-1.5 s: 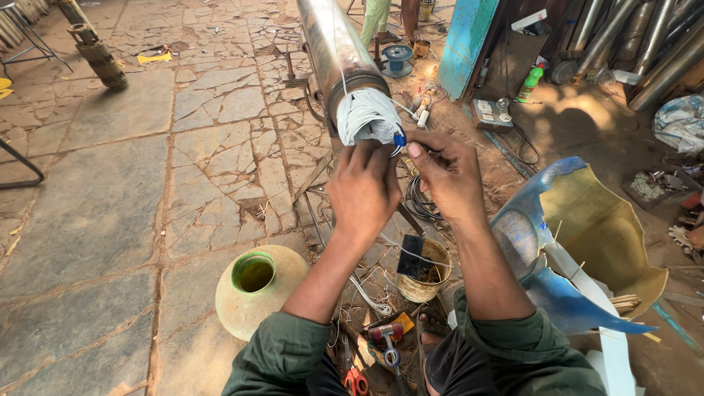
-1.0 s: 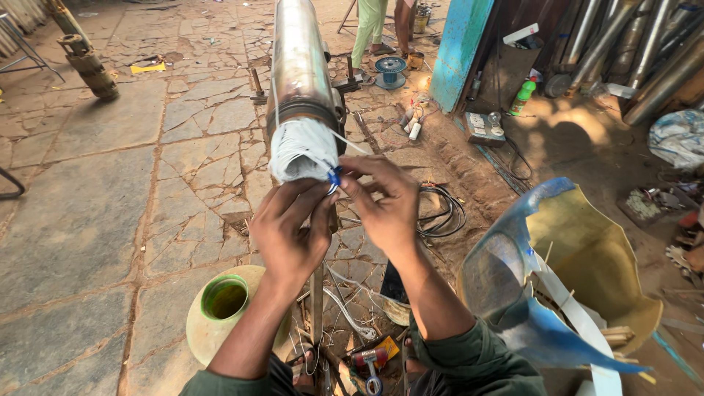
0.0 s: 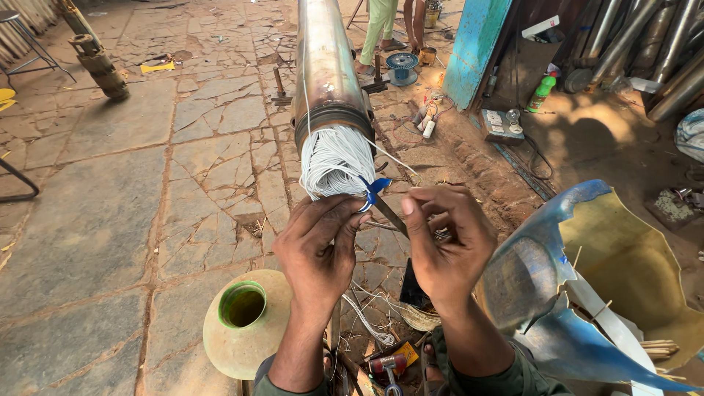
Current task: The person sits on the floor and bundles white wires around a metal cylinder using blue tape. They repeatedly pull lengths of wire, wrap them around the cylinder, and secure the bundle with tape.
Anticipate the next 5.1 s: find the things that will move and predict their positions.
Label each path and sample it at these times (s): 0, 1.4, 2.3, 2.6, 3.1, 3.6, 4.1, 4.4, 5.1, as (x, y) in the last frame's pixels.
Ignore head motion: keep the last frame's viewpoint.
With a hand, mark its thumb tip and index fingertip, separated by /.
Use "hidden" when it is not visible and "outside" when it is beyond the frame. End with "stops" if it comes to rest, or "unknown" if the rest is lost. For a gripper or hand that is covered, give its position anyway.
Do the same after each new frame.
strip of blue tape: (373, 191) (367, 211) (373, 200) (372, 194) (376, 195) (378, 198) (369, 202) hidden hidden
left hand: (360, 215)/(358, 201) (381, 233)/(370, 224) (368, 215)/(368, 201) (368, 218)/(369, 204) (366, 215)/(359, 206) (364, 217)/(364, 210) (319, 205)/(295, 187) (320, 190)/(305, 172) (324, 187)/(302, 185)
right hand: (408, 196)/(414, 190) (377, 218)/(377, 196) (389, 196)/(393, 184) (387, 201)/(387, 189) (377, 202)/(391, 191) (393, 198)/(398, 194) (371, 193)/(383, 185) (361, 175)/(361, 146) (344, 170)/(341, 149)

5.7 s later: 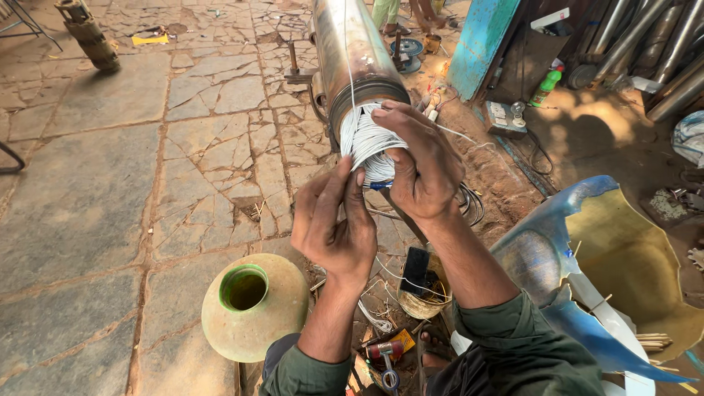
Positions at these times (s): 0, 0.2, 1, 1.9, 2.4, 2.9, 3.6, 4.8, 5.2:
bundle of white wires: (370, 144) (370, 149) (391, 141) (378, 136) (383, 134) (380, 128) (373, 140) (374, 146) (391, 139)
left hand: (356, 174)/(344, 161) (354, 173)/(349, 167) (369, 168)/(357, 159) (370, 156)/(356, 142) (334, 156)/(328, 147) (357, 177)/(351, 173) (355, 177)/(349, 176) (353, 173)/(347, 149) (364, 153)/(373, 125)
right hand: (387, 139)/(388, 119) (393, 146)/(381, 132) (417, 153)/(421, 118) (390, 135)/(383, 122) (419, 184)/(430, 160) (400, 213)/(407, 201) (359, 182)/(351, 144) (353, 168)/(371, 125) (387, 186)/(400, 158)

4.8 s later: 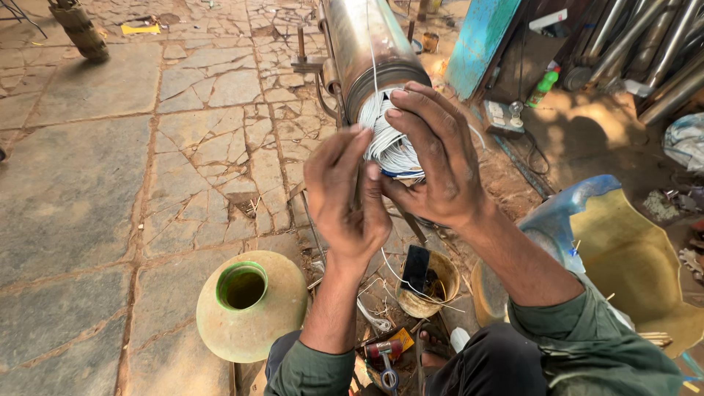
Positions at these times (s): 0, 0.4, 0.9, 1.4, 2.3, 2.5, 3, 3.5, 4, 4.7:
blue tape roll: (388, 378) (388, 378) (388, 378) (388, 378) (388, 378) (385, 369) (378, 348) (364, 345) (418, 270) (424, 278)
bundle of white wires: (391, 134) (408, 126) (405, 127) (401, 125) (397, 131) stops
left hand: (369, 161)/(365, 135) (381, 140)/(393, 110) (379, 141)/(388, 112) (373, 135)/(379, 115) (315, 167)/(314, 151) (323, 182)/(324, 173) (355, 229)/(358, 222) (356, 257)/(355, 253) (398, 283)/(397, 277) (407, 305)/(407, 289)
right hand: (367, 157)/(392, 109) (401, 177)/(418, 147) (401, 175)/(420, 132) (434, 135)/(430, 119) (419, 294)/(413, 281) (346, 314)/(352, 310) (376, 359)/(370, 339) (351, 356)/(361, 349) (404, 299)/(404, 259) (424, 285)/(426, 282)

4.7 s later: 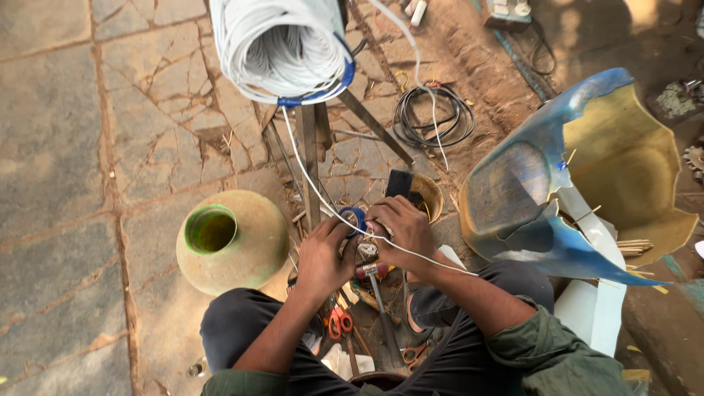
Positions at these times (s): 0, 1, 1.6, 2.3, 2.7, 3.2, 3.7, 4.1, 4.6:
blue tape roll: (352, 219) (374, 236) (355, 248) (342, 254) (355, 274) (379, 304) stops
strip of blue tape: hidden (371, 235) (353, 227) (341, 227) (332, 208) (329, 231) (324, 269) (351, 149) (156, 64)
bundle of white wires: (283, 47) (283, 47) (283, 47) (283, 47) (283, 47) (283, 47) (283, 47) (283, 47) (261, 44)
left hand: (355, 240)/(354, 224) (374, 244)/(369, 234) (348, 231)/(346, 227) (335, 231)/(330, 226) (330, 219)/(329, 215) (317, 223)/(319, 231) (275, 286)/(306, 272) (207, 151)/(179, 135) (205, 95)/(162, 80)
right hand: (370, 219)/(372, 215) (379, 228)/(380, 220) (351, 229)/(361, 237) (346, 248)/(339, 262) (350, 277)/(356, 279) (324, 252)/(326, 260) (330, 259)/(328, 249) (377, 135)/(377, 107) (212, 62)/(132, 21)

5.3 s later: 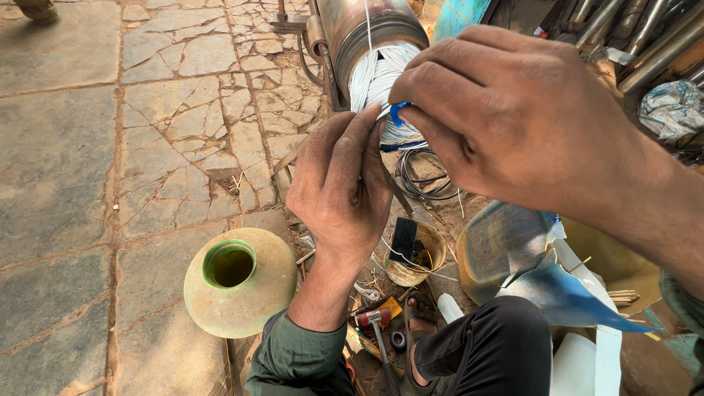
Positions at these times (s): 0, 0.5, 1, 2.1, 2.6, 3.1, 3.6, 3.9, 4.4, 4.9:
strip of blue tape: (398, 112) (385, 103) (394, 127) (377, 115) (378, 107) (376, 106) (378, 86) (391, 97) (395, 117) (398, 107)
left hand: (376, 127)/(369, 109) (369, 139)/(373, 107) (375, 123)/(370, 105) (387, 115)/(379, 115) (376, 115)/(355, 89) (372, 112)/(342, 121) (385, 111)/(381, 90) (387, 127)/(388, 102) (377, 127)/(386, 102) (390, 106)/(383, 95)
right hand: (410, 117)/(409, 92) (400, 118)/(383, 74) (419, 118)/(410, 85) (426, 118)/(412, 83) (431, 115)/(410, 85) (432, 118)/(412, 86) (425, 119)/(411, 85) (433, 117)/(419, 86) (441, 116)/(423, 84) (430, 118)/(415, 83)

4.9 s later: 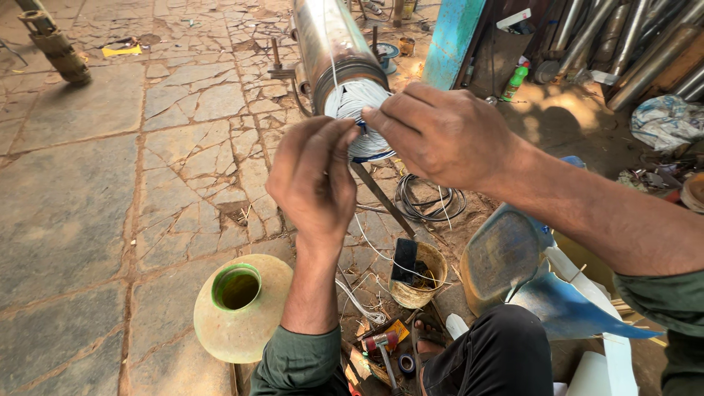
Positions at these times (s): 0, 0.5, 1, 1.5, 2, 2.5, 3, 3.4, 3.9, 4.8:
strip of blue tape: (361, 126) (360, 123) (356, 122) (353, 126) stops
left hand: (352, 125)/(345, 117) (355, 134)/(346, 117) (352, 128)/(344, 115) (349, 138)/(342, 130) (347, 138)/(338, 136) (345, 142)/(337, 135) (337, 142)/(329, 131) (336, 147)/(327, 133) (341, 151)/(319, 124) (389, 175)/(353, 105)
right hand: (389, 134)/(373, 109) (386, 129)/(371, 106) (385, 127)/(366, 104) (380, 128)/(358, 116) (380, 127)/(352, 110) (386, 124)/(379, 89) (386, 132)/(370, 96) (389, 134)/(363, 111) (390, 172)/(364, 143) (399, 129)/(384, 85)

